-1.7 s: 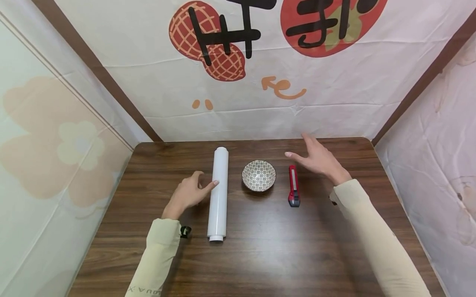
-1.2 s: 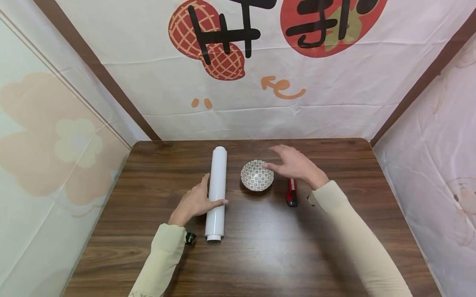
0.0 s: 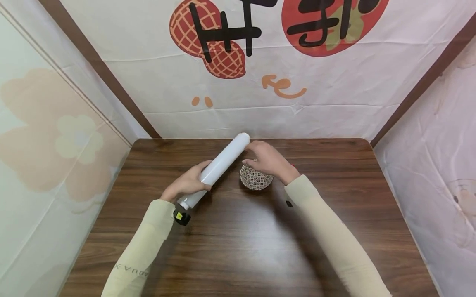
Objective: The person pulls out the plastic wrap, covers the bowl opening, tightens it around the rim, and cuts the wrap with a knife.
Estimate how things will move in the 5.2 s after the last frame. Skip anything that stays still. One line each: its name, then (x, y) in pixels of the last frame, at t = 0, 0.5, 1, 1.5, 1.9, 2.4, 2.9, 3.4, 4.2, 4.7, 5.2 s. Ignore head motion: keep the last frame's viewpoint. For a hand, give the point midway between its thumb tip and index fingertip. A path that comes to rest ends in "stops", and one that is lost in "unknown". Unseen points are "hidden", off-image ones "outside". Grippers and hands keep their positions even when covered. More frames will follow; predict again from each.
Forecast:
white plastic wrap roll: (216, 170) (227, 162) (238, 155) (249, 156) (261, 151) (271, 153) (261, 144) (260, 149) (259, 151) (258, 151) (252, 152)
left hand: (202, 173) (210, 167) (224, 162) (236, 159) (223, 136) (241, 147) (227, 145) (228, 149) (229, 153) (230, 152) (239, 153)
right hand: (234, 156) (245, 140) (246, 136) (240, 138) (241, 139) (245, 152) (274, 143) (273, 148) (275, 150) (275, 152) (276, 144)

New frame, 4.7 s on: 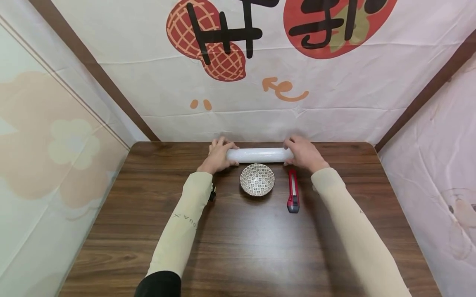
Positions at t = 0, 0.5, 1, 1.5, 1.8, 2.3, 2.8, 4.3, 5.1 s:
white plastic wrap roll: (258, 155) (252, 156) (252, 155) (253, 156) (252, 156) stops
left hand: (229, 156) (239, 157) (242, 155) (242, 156) (240, 154) (239, 151) (221, 156) (214, 153) (215, 150)
right hand: (276, 156) (277, 148) (259, 151) (260, 154) (261, 149) (262, 148) (260, 153) (261, 153) (264, 151)

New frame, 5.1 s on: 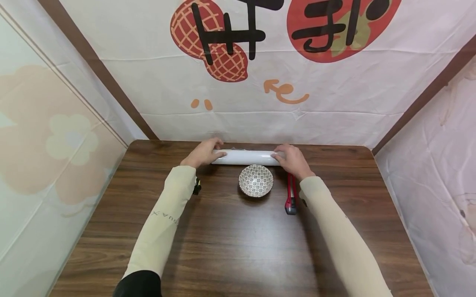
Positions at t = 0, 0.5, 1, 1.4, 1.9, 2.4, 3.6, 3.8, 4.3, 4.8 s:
white plastic wrap roll: (248, 158) (252, 158) (253, 157) (254, 154) (255, 154) (255, 155) (256, 155) (255, 153) (255, 146) (255, 149)
left hand: (215, 150) (215, 148) (215, 140) (216, 133) (217, 124) (217, 116) (213, 89) (212, 83) (208, 72) (208, 75)
right hand: (264, 152) (265, 146) (267, 138) (271, 131) (274, 124) (275, 113) (279, 86) (281, 80) (281, 68) (279, 74)

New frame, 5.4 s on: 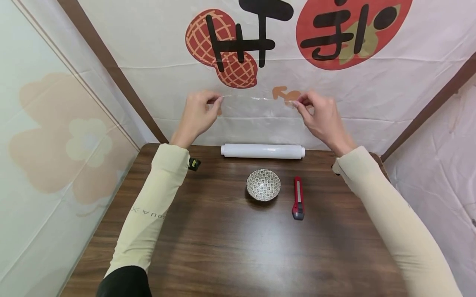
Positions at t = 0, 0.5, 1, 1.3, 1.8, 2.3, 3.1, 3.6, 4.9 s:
left hand: (214, 100) (215, 137) (217, 172) (216, 191) (218, 213) (224, 214) (233, 177) (239, 179) (239, 182)
right hand: (286, 104) (290, 139) (290, 168) (290, 191) (287, 212) (279, 225) (268, 178) stops

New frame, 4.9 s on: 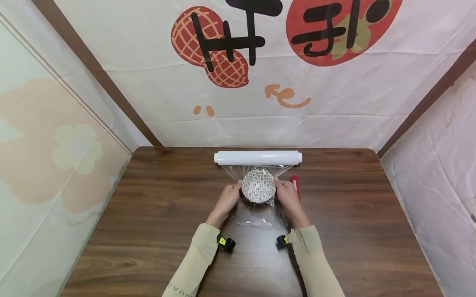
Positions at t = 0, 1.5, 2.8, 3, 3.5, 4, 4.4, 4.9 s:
left hand: (234, 183) (235, 196) (230, 193) (231, 194) (217, 195) (223, 187) (232, 185) (234, 186)
right hand: (262, 180) (256, 191) (263, 185) (262, 185) (272, 189) (260, 188) stops

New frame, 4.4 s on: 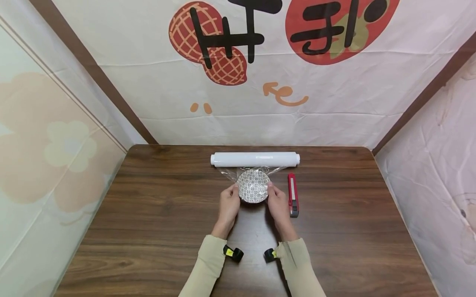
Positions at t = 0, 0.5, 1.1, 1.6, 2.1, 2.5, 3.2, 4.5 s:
right hand: (256, 188) (257, 185) (260, 179) (258, 180) (258, 181) (258, 186) (256, 186) (272, 188)

